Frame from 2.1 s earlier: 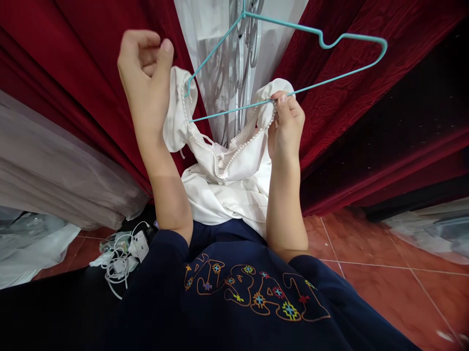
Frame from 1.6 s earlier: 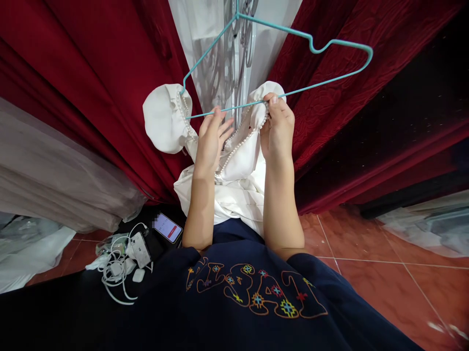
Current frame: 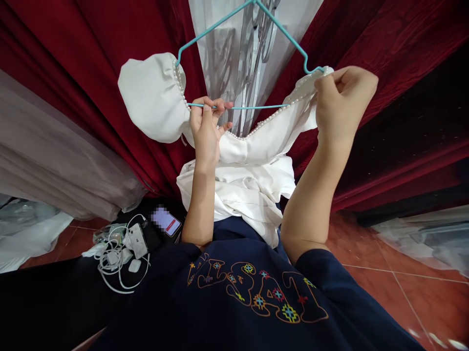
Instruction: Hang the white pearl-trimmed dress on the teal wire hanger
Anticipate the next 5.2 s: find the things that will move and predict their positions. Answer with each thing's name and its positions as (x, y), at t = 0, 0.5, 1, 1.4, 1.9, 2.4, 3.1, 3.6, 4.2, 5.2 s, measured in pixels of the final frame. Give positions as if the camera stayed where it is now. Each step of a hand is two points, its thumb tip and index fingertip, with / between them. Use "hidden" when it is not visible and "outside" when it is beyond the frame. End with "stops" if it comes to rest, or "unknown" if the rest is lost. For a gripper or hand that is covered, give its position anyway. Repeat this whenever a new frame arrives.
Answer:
white pearl-trimmed dress: (243, 164) (241, 167) (240, 165) (241, 163) (239, 164) (238, 160) (240, 165) (244, 167) (241, 181) (235, 173)
left hand: (211, 102)/(215, 106) (211, 103)/(218, 98) (211, 105)/(220, 98) (217, 103)/(222, 108) (203, 106)/(196, 97) (154, 81)/(155, 75) (208, 103)/(210, 99) (204, 101)/(206, 101) (205, 102)/(207, 101) (160, 70)/(159, 58)
right hand: (318, 83)/(319, 93) (287, 111)/(282, 137) (266, 110)/(257, 107) (283, 106)/(270, 106) (281, 106)/(269, 110) (285, 102)/(275, 108) (276, 103)/(268, 107) (310, 73)/(325, 63) (295, 114)/(300, 109) (310, 86)/(290, 103)

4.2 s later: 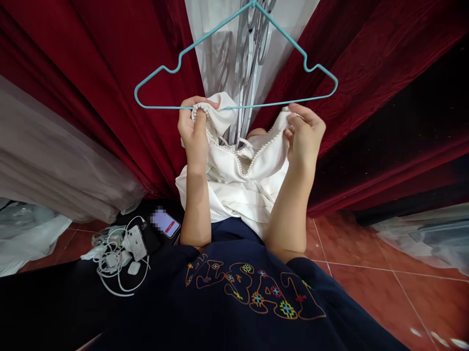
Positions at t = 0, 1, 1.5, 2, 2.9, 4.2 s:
white pearl-trimmed dress: (239, 182) (232, 174) (234, 176) (238, 175) (240, 165) (236, 168)
left hand: (201, 104)/(203, 104) (157, 74)/(156, 62) (214, 100)/(223, 117) (204, 104)/(206, 109) (203, 105)/(205, 110) (205, 104)/(209, 110)
right hand: (291, 115)/(295, 111) (303, 88)/(285, 105) (314, 87)/(284, 106) (304, 111)/(314, 97) unknown

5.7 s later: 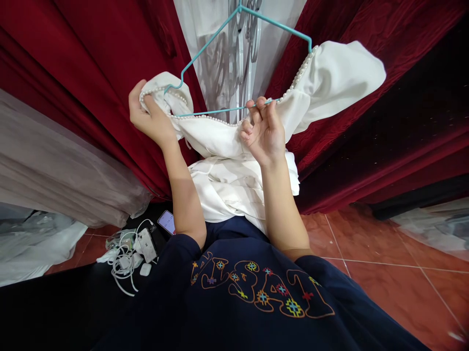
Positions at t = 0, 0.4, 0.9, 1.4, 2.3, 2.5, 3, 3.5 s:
teal wire hanger: (240, 108) (239, 109) (238, 107) (238, 107) (242, 106) (246, 104) (250, 103) (250, 104)
white pearl-trimmed dress: (233, 161) (233, 164) (231, 168) (239, 169) (236, 184) (235, 184) (233, 182) (231, 178)
left hand: (143, 95)/(140, 87) (166, 129)/(165, 126) (204, 118)/(201, 105) (197, 103)/(196, 109) (198, 107)/(197, 111) (204, 111)/(201, 113) (176, 134)/(176, 134) (163, 68)/(160, 74)
right hand: (270, 97)/(257, 107) (274, 97)/(256, 107) (260, 103)/(248, 104) (293, 84)/(309, 59) (271, 103)/(274, 102) (290, 88)/(279, 91) (296, 85)/(282, 96) (297, 85)/(280, 98)

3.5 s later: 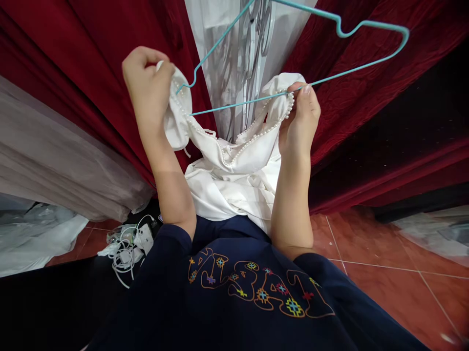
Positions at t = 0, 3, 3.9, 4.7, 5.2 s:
teal wire hanger: (260, 99) (247, 105) (248, 103) (250, 105) (251, 107)
white pearl-trimmed dress: (236, 175) (244, 167) (240, 166) (238, 163) (238, 161)
left hand: (170, 59)/(167, 65) (209, 103)/(211, 105) (212, 104)/(213, 107) (197, 109)/(189, 103) (175, 102)/(174, 77)
right hand: (313, 80)/(292, 94) (317, 49)/(322, 34) (274, 106)/(267, 97) (289, 92)/(273, 104) (293, 91)/(277, 105)

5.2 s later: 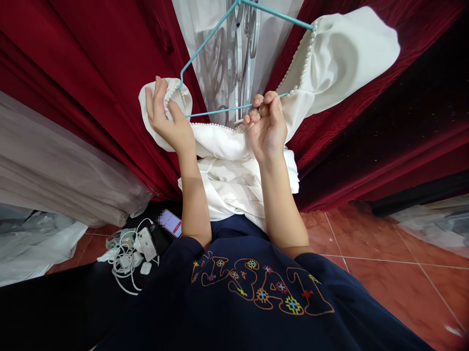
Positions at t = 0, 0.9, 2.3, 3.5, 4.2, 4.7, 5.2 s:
white pearl-trimmed dress: (232, 162) (229, 165) (241, 160) (231, 177) (232, 178) (240, 173) (244, 156)
left hand: (167, 106)/(164, 82) (187, 128)/(185, 119) (179, 107)/(176, 109) (149, 118)/(147, 114) (172, 72)/(194, 95) (199, 102)/(203, 107) (195, 100)/(199, 108)

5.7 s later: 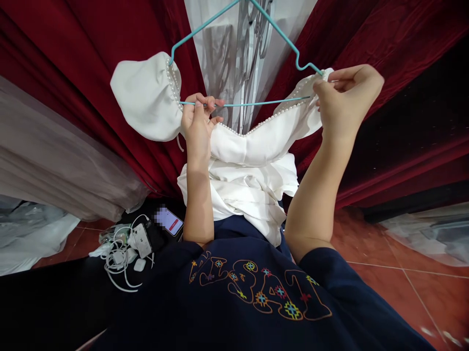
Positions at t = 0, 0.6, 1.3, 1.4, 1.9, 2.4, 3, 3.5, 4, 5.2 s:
white pearl-trimmed dress: (243, 164) (239, 169) (237, 164) (238, 164) (237, 161) (237, 157) (234, 163) (240, 166) (242, 160) (234, 175)
left hand: (200, 95)/(204, 104) (200, 100)/(203, 104) (206, 102)/(209, 106) (208, 103)/(212, 106) (191, 104)/(180, 82) (146, 89)/(155, 93) (199, 123)/(194, 112) (192, 104)/(193, 103) (190, 101)/(190, 104) (156, 109)/(161, 100)
right hand: (316, 91)/(323, 82) (299, 81)/(301, 81) (276, 102)/(262, 96) (280, 101)/(262, 101) (281, 101)/(271, 108) (292, 93)/(278, 106) (280, 97)/(272, 105) (318, 90)/(315, 92) (344, 77)/(355, 76) (312, 81)/(283, 101)

